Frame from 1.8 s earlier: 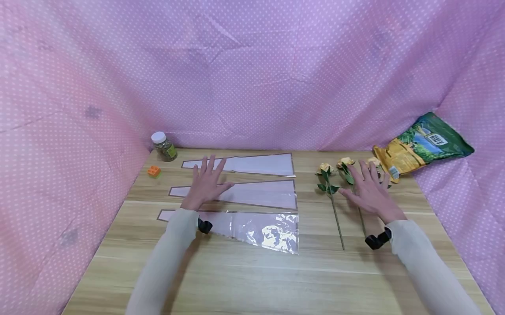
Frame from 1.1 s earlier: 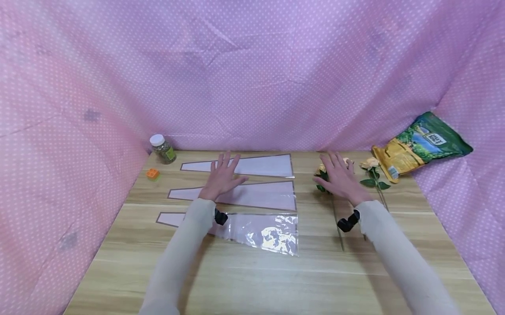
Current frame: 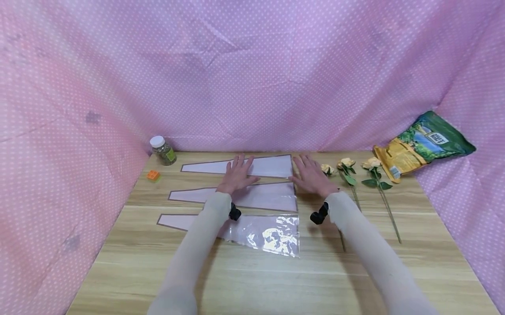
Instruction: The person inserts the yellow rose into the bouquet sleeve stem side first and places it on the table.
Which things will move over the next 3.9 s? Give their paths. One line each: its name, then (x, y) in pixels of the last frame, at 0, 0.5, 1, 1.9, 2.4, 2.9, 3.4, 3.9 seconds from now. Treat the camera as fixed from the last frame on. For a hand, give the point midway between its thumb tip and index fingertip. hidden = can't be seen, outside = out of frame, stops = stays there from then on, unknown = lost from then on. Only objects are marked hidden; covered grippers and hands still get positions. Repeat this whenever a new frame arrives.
pink and clear bouquet sleeve: (253, 166) (253, 166) (253, 166) (244, 164) (242, 165) (241, 166) stops
left hand: (254, 167) (259, 168) (261, 167) (266, 169) stops
right hand: (290, 167) (288, 169) (286, 169) (288, 169) (288, 169) (286, 164) (285, 159) (285, 153)

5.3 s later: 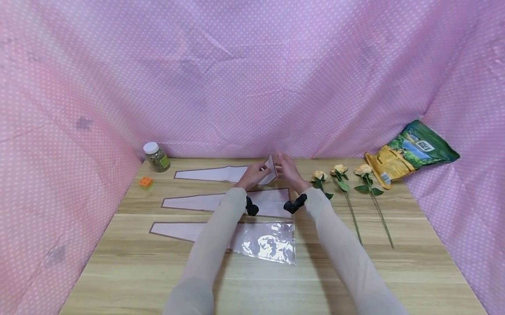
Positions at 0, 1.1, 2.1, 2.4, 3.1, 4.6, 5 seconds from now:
right hand: (277, 153) (279, 159) (279, 165) (277, 165) (276, 167) (290, 165) (311, 165)

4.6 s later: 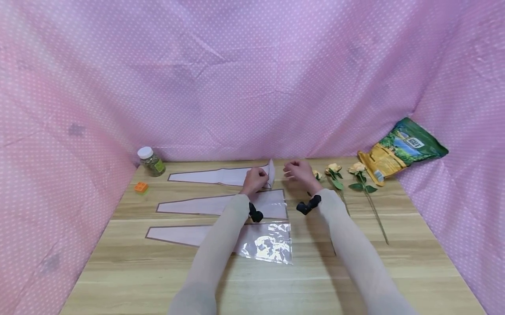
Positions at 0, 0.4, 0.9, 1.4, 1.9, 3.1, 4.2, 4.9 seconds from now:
yellow rose with stem: (321, 195) (321, 195) (321, 195) (321, 195) (321, 195) (322, 200) (332, 188) (338, 180)
right hand: (285, 165) (305, 164) (327, 177) (327, 199) (325, 208) (325, 215) (329, 198) (332, 186)

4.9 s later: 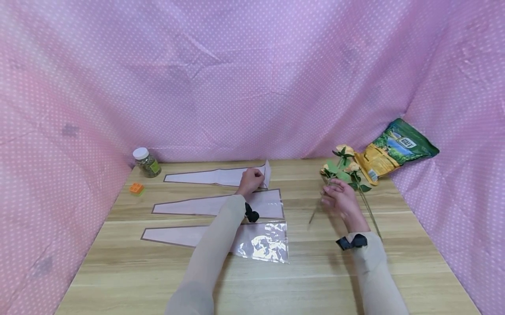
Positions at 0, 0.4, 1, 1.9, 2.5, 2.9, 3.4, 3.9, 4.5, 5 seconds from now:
yellow rose with stem: (332, 179) (332, 169) (330, 162) (315, 156) (306, 157) (304, 161) (295, 163) stops
right hand: (327, 185) (326, 175) (322, 166) (304, 158) (297, 161) (294, 164) (286, 166) (286, 165) (289, 166) (293, 165)

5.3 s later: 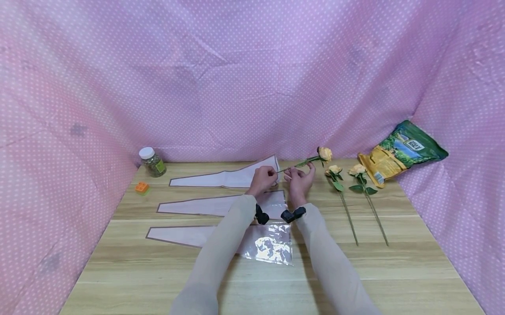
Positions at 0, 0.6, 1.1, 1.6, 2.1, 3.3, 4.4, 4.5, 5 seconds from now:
yellow rose with stem: (296, 166) (292, 168) (292, 169) (285, 170) (279, 171) (271, 171) (266, 172) (266, 172) (262, 173)
right hand: (298, 164) (297, 163) (302, 165) (297, 165) (290, 167) (286, 167) (296, 167) (295, 167) (291, 168)

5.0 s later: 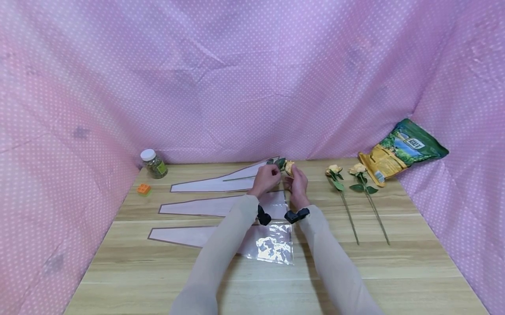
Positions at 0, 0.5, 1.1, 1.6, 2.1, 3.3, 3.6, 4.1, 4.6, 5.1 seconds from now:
left hand: (279, 176) (278, 174) (263, 169) (265, 174) (268, 173) stops

